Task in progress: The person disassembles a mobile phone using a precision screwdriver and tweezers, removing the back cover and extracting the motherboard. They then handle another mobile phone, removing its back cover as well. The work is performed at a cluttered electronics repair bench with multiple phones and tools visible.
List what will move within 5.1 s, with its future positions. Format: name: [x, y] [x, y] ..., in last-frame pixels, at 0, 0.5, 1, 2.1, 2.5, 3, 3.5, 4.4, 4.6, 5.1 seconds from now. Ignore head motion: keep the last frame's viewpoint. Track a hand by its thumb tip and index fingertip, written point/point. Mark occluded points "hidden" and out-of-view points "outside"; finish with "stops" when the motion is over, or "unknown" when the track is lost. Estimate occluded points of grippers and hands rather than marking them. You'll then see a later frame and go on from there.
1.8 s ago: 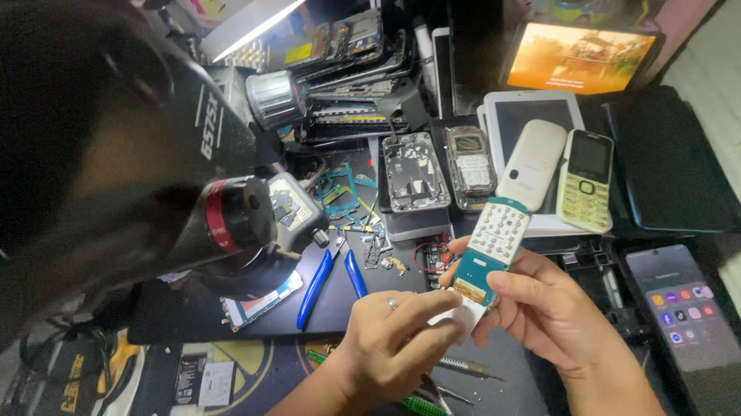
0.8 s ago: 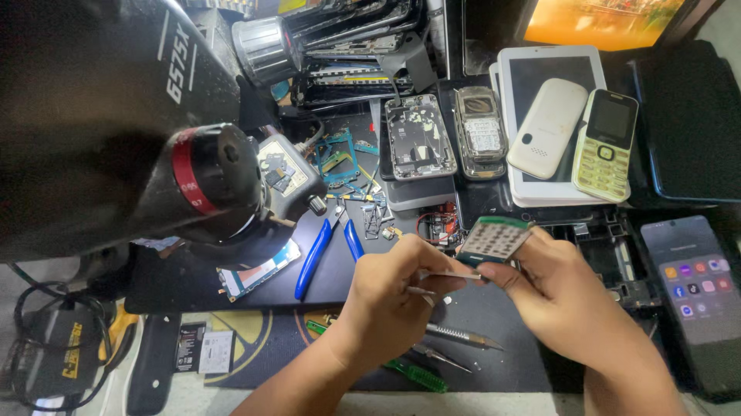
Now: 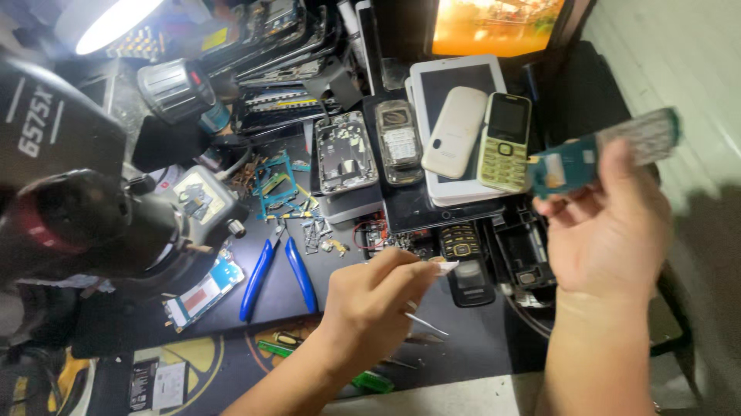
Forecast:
green phone motherboard: [602, 154] [517, 175] [403, 273] [409, 230] [400, 223] [405, 221] [399, 222] stops
small white screen panel: [446, 266] [469, 241] stops
metal tweezers: [421, 322] [446, 330] hidden [318, 243] [310, 239] [324, 242] [326, 247] [320, 241] [316, 243] [354, 267]
left hand: [424, 278]/[435, 267] [438, 281]/[440, 276] [370, 259]/[368, 220] [364, 249]/[373, 232] [362, 252]/[343, 225] [362, 250]/[357, 215] [360, 250]/[357, 217] [349, 253]/[352, 215] [349, 247]/[350, 215] [355, 268]/[354, 234]
right hand: [630, 147]/[601, 152] [503, 192]/[498, 188] [415, 275]/[398, 259] [433, 251]/[417, 236] [437, 235]/[436, 184] [437, 237]/[435, 179] [433, 236]/[431, 179] [432, 250]/[436, 201] [434, 252]/[435, 204] [444, 256]/[450, 201]

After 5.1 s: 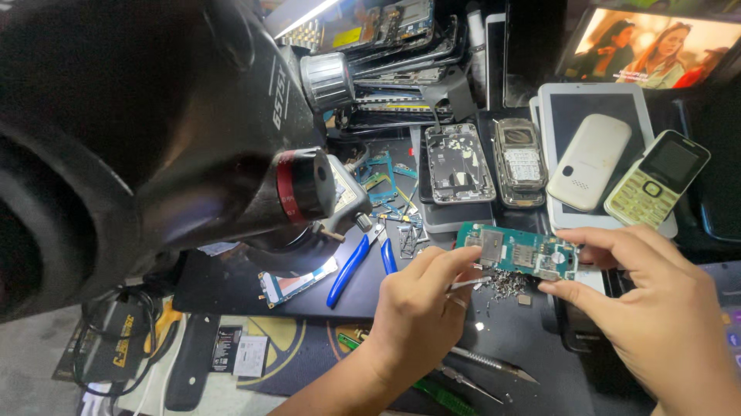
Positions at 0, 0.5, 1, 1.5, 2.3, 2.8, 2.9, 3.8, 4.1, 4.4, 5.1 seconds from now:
green phone motherboard: [518, 252] [535, 239] [425, 274] hidden hidden hidden hidden hidden hidden hidden hidden
pale yellow keypad phone: [656, 180] [656, 180] [656, 180] [656, 180] [656, 180] [656, 180] [656, 180] [508, 221] [487, 219] [483, 254] [481, 266]
scratched pale phone back cover: hidden hidden hidden hidden hidden hidden hidden [505, 218] [484, 219] [482, 255] [475, 262]
metal tweezers: [465, 284] [471, 350] [470, 358] [451, 363] hidden hidden hidden [439, 336] [442, 316] [444, 294] [437, 297]
left hand: [461, 284]/[475, 252] [528, 415]/[553, 405] outside outside [543, 362]/[517, 347] [527, 347]/[493, 327] [523, 347]/[489, 333] [491, 298]/[458, 259] [460, 257]/[425, 199] [460, 273]/[463, 232] [472, 282]/[472, 254]
right hand: [553, 290]/[570, 234] [561, 277]/[590, 229] [448, 301]/[458, 251] [340, 278]/[369, 264] [545, 290]/[570, 267] [616, 329]/[638, 292] [630, 279]/[659, 237] [574, 253]/[579, 232] [522, 264]/[518, 230] [492, 293]/[473, 240] [486, 277]/[484, 228]

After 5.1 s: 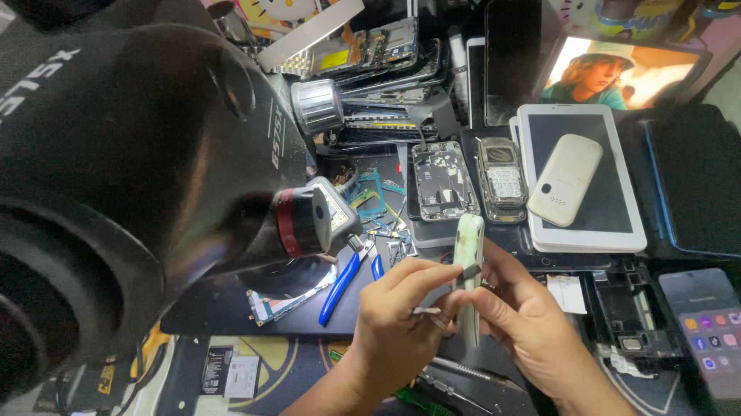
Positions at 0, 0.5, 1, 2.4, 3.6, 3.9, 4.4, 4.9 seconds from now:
scratched pale phone back cover: [464, 275] hidden hidden hidden [452, 284] [461, 273] [439, 270] [439, 269]
metal tweezers: [427, 312] [411, 297] [421, 301] hidden hidden [433, 316] [422, 292] [412, 272]
left hand: [462, 296]/[461, 268] [458, 287]/[450, 277] [451, 288]/[447, 278] [449, 281]/[447, 275] [451, 291]/[444, 286] [466, 300]/[457, 263] [438, 270]/[432, 244] [425, 276]/[415, 229]
right hand: [475, 289]/[472, 240] [458, 309]/[488, 236] [458, 311]/[493, 242] [454, 335]/[492, 236] [452, 309]/[465, 240] [459, 313]/[469, 248] [482, 295]/[467, 250] [500, 282]/[479, 243]

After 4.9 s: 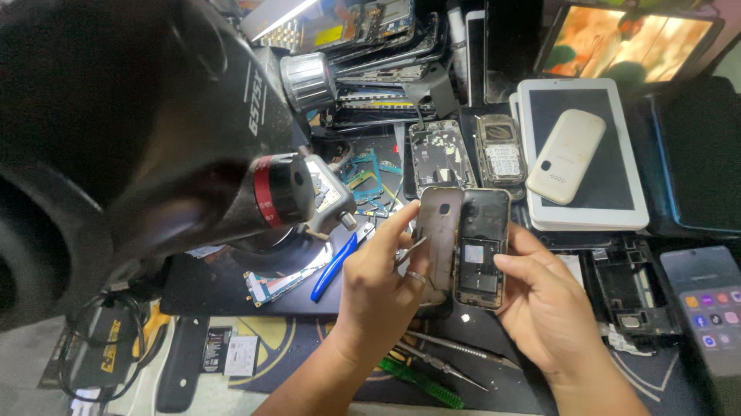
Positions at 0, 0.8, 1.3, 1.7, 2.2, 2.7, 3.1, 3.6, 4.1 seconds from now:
pale yellow keypad phone: [483, 248] [501, 258] [510, 258] [511, 265] [509, 277] [711, 241] outside outside outside
scratched pale phone back cover: [439, 245] [448, 261] [464, 258] [465, 275] [471, 290] [447, 274] [525, 301] [657, 279] [652, 284]
metal tweezers: [411, 248] [396, 242] [410, 250] hidden hidden hidden hidden hidden hidden
left hand: [424, 253]/[413, 205] [436, 258]/[426, 221] [460, 277]/[451, 241] [484, 304]/[484, 290] [491, 323]/[496, 305] [470, 296]/[480, 265] [523, 311]/[523, 276] [648, 286]/[647, 250] [591, 274]/[577, 268]
right hand: [502, 259]/[481, 220] [521, 246]/[508, 224] [533, 248]/[524, 220] [528, 245]/[515, 224] [527, 236]/[490, 228] outside/[727, 219] outside outside outside

